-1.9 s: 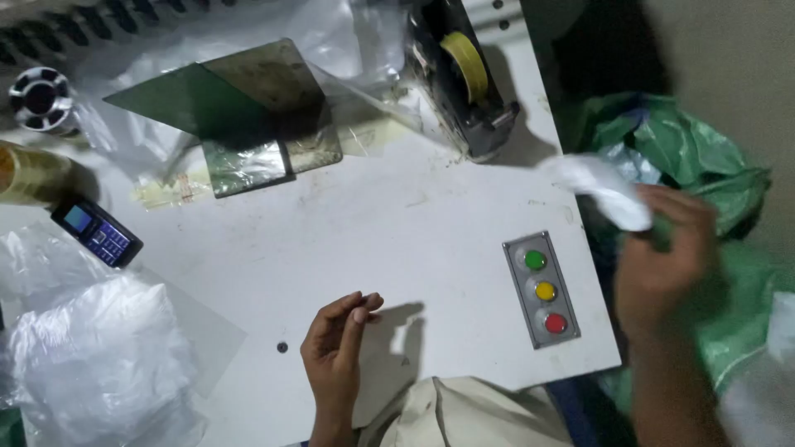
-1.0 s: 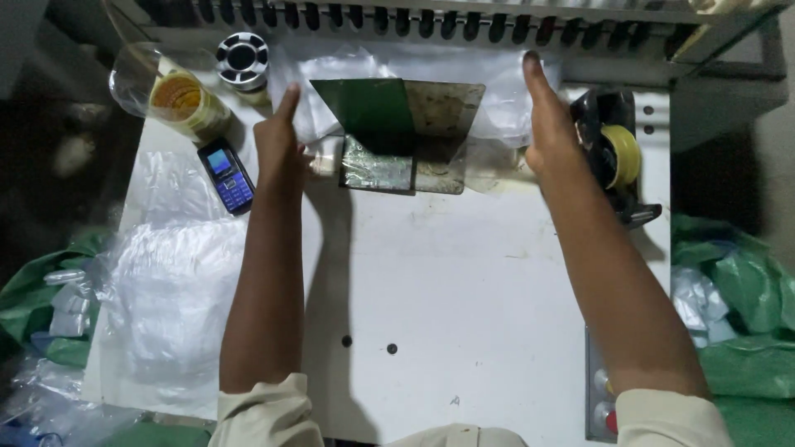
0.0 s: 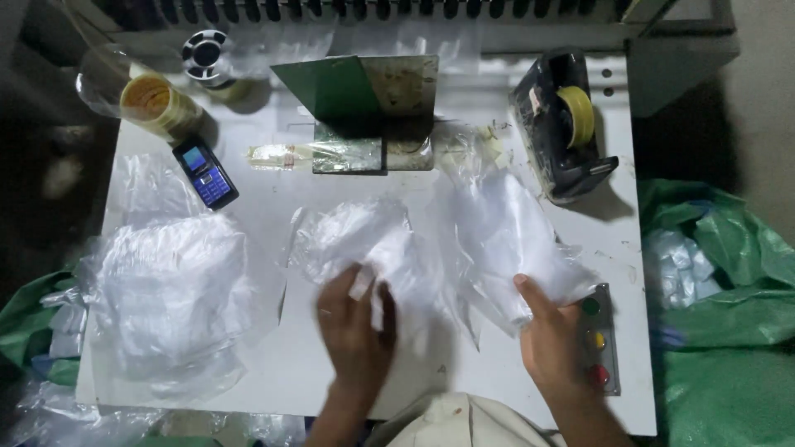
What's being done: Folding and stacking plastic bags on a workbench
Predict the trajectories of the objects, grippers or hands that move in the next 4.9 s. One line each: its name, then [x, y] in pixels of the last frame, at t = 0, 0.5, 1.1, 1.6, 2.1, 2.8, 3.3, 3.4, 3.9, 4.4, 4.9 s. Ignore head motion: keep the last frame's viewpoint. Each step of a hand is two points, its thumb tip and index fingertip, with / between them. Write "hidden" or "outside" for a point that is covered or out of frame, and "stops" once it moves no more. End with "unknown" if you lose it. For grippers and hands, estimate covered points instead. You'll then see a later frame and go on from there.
bunch of clear plastic bags: [512, 242] [514, 287] [482, 436] [457, 415] [480, 429] [470, 416] [460, 339] [431, 351] [489, 332] [482, 345] [437, 373]
bunch of clear plastic bags: [363, 248] [364, 266] stops
single clear plastic bag: hidden hidden hidden hidden hidden hidden hidden hidden [240, 314] [268, 311] [394, 365]
left hand: [382, 286]/[375, 272] [500, 272]/[494, 278] [442, 383]/[470, 358] outside/[433, 361] outside/[458, 440] [462, 436]/[460, 423] [459, 389]/[397, 317] [435, 352]/[447, 349] [282, 318]/[282, 321] [297, 316]/[282, 315] [411, 352]/[403, 369]
right hand: [519, 279]/[541, 254] [509, 325]/[528, 291] [526, 434]/[503, 410] [493, 425]/[466, 427] [473, 408]/[471, 421] [471, 410]/[493, 425] [465, 363]/[467, 343] [437, 380]/[448, 350] [474, 338]/[479, 326] [475, 350]/[480, 324] [437, 381]/[437, 362]

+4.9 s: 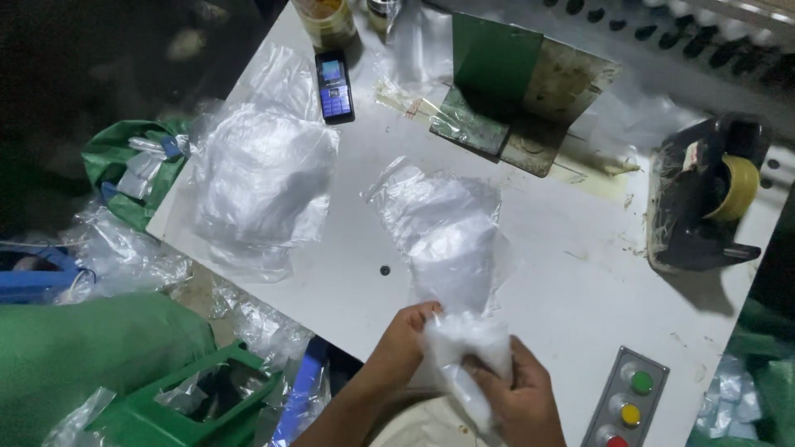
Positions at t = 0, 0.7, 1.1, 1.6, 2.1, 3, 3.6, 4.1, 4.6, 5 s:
bunch of clear plastic bags: [470, 360] [490, 357] [496, 374] [511, 333] [549, 331] [532, 385] [529, 386] [568, 328] [565, 318] [588, 356]
single clear plastic bag: [435, 333] [450, 311] [461, 307] [508, 323] [549, 331] [532, 385] [529, 386] [568, 328] [565, 318] [588, 356]
left hand: [453, 330]/[444, 340] [498, 350]/[488, 339] [490, 339]/[478, 335] [567, 410]/[550, 398] [537, 361]/[555, 325] [535, 365]/[530, 344] [521, 349]/[518, 343] [565, 356]/[556, 359] [564, 349]/[560, 352] [572, 370]/[573, 368]
right hand: [466, 367]/[472, 350] [499, 363]/[501, 315] [507, 336]/[529, 319] [544, 400]/[525, 387] [569, 358]/[567, 363] [535, 386]/[546, 358] [533, 367]/[543, 340] [731, 210]/[727, 221] [699, 310]/[684, 327] [584, 363]/[582, 385]

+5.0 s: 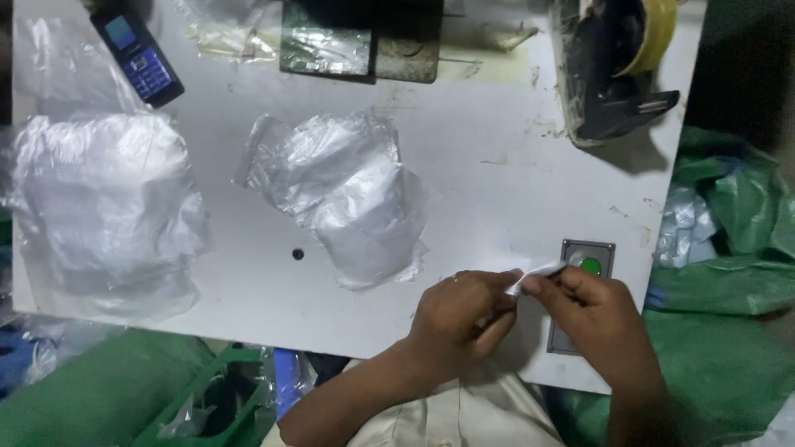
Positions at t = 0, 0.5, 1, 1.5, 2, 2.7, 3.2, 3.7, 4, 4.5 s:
bunch of clear plastic bags: [528, 279] [479, 300] [696, 249] hidden hidden hidden hidden hidden hidden hidden
bunch of clear plastic bags: [339, 196] [339, 196] [339, 196] [339, 196] [357, 212] [415, 363] [421, 317] [451, 299] [444, 305] [418, 293]
single clear plastic bag: [528, 279] [479, 300] [696, 249] hidden hidden hidden hidden hidden hidden hidden
single clear plastic bag: hidden hidden hidden hidden hidden hidden hidden [152, 205] [234, 244] [376, 290]
left hand: [511, 307]/[509, 307] [470, 297]/[470, 263] [437, 303]/[431, 289] [292, 245]/[251, 221] [335, 215]/[309, 213] [395, 367]/[361, 401] [397, 334]/[411, 317] [156, 237]/[154, 249] [265, 271]/[258, 258] [366, 275]/[371, 283]
right hand: [528, 284]/[533, 304] [483, 283]/[508, 290] [708, 274]/[744, 274] [492, 234]/[502, 187] [380, 298]/[388, 254] [443, 413]/[429, 328] [417, 355]/[441, 280] [435, 327]/[447, 288] [437, 322]/[444, 297] [430, 326]/[437, 291]

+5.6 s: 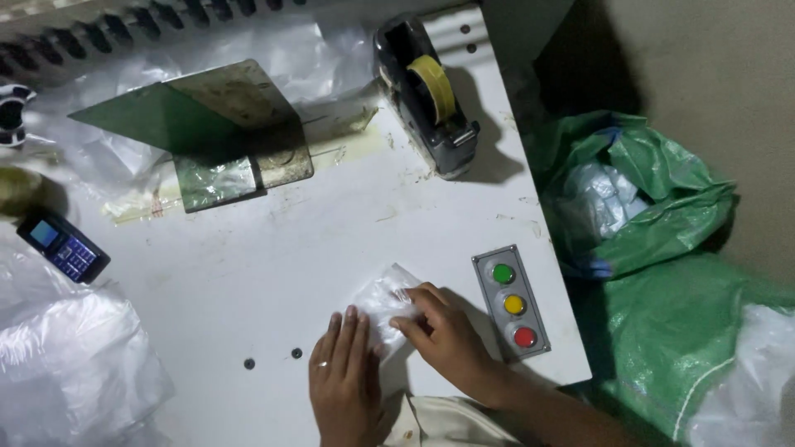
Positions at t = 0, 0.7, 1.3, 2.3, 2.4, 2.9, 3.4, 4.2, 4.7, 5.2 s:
bunch of clear plastic bags: [385, 310] [359, 345] [385, 369] [375, 383] [379, 383] [297, 356] [313, 354] [371, 347] [524, 226] hidden
single clear plastic bag: [385, 310] [359, 345] [385, 369] [375, 383] [379, 383] [297, 356] [313, 354] [371, 347] [524, 226] hidden
left hand: [374, 349]/[363, 317] [350, 338]/[341, 328] [360, 357]/[358, 347] [353, 352]/[339, 349] [350, 351]/[345, 358] [320, 388]/[303, 400] [337, 378]/[326, 387] [351, 341]/[343, 328] [336, 354]/[331, 334] [167, 272]/[178, 263]
right hand: [393, 322]/[398, 298] [387, 390]/[369, 369] [390, 346]/[384, 334] [376, 356]/[373, 346] [376, 354]/[378, 343] [476, 82]/[490, 93] [481, 167]/[509, 184] [386, 342]/[413, 354] [540, 241]/[556, 231] [374, 182]/[389, 144]

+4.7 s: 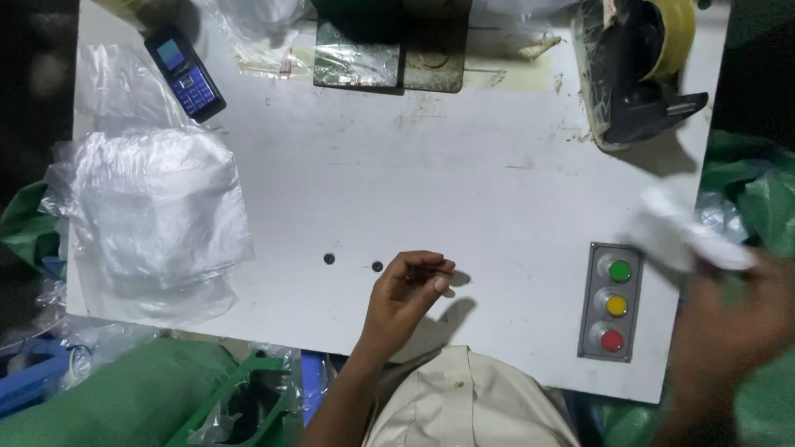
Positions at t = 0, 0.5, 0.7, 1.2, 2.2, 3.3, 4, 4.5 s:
bunch of clear plastic bags: [515, 12] [515, 12] [515, 12] outside [528, 232] [461, 369] [433, 334] [448, 335]
bunch of clear plastic bags: [261, 19] [261, 19] [261, 19] outside [357, 195] stops
left hand: [442, 282]/[440, 261] [319, 133]/[328, 129] [230, 51]/[233, 50] outside/[284, 9] [465, 248]/[535, 224] [435, 376]/[440, 402] [430, 363]/[449, 316] [235, 243]/[210, 240]
right hand: [700, 257]/[733, 253] [568, 120]/[592, 83] outside outside [532, 269]/[544, 231] [533, 346]/[546, 290] [466, 348]/[466, 332] [484, 329]/[493, 271]

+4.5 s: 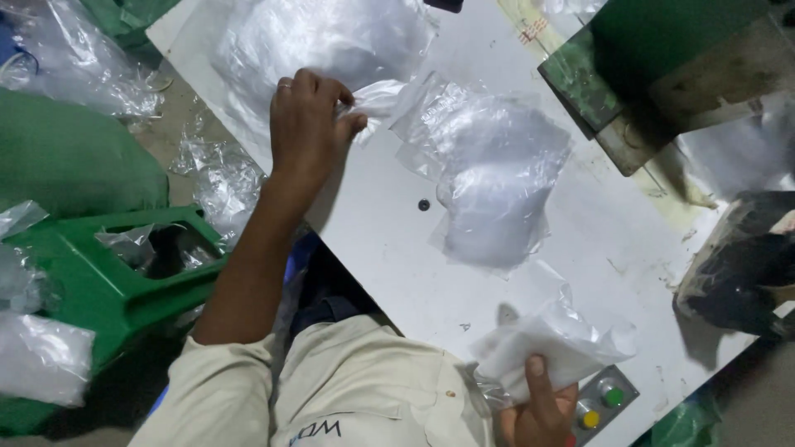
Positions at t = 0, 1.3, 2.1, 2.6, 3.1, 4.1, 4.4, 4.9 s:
bunch of clear plastic bags: [553, 350] [502, 358] [547, 335] [538, 323] [515, 369] [503, 361] [564, 370] [597, 336]
single clear plastic bag: [373, 102] [483, 285] [543, 334] [534, 323] [511, 368] [500, 361] [560, 369] [592, 335]
left hand: [362, 119]/[346, 97] [532, 318]/[512, 319] [531, 357]/[561, 321] [545, 314]/[550, 281] [533, 355]/[528, 332] [508, 326]/[504, 320] [557, 349]/[551, 345] [580, 361]/[574, 357]
right hand: [534, 361]/[554, 321] [483, 357]/[501, 320] [541, 359]/[556, 341] [546, 361]/[599, 353] [514, 373]/[541, 334] [518, 348]/[526, 350] [620, 357]/[625, 353] [785, 342]/[782, 372]

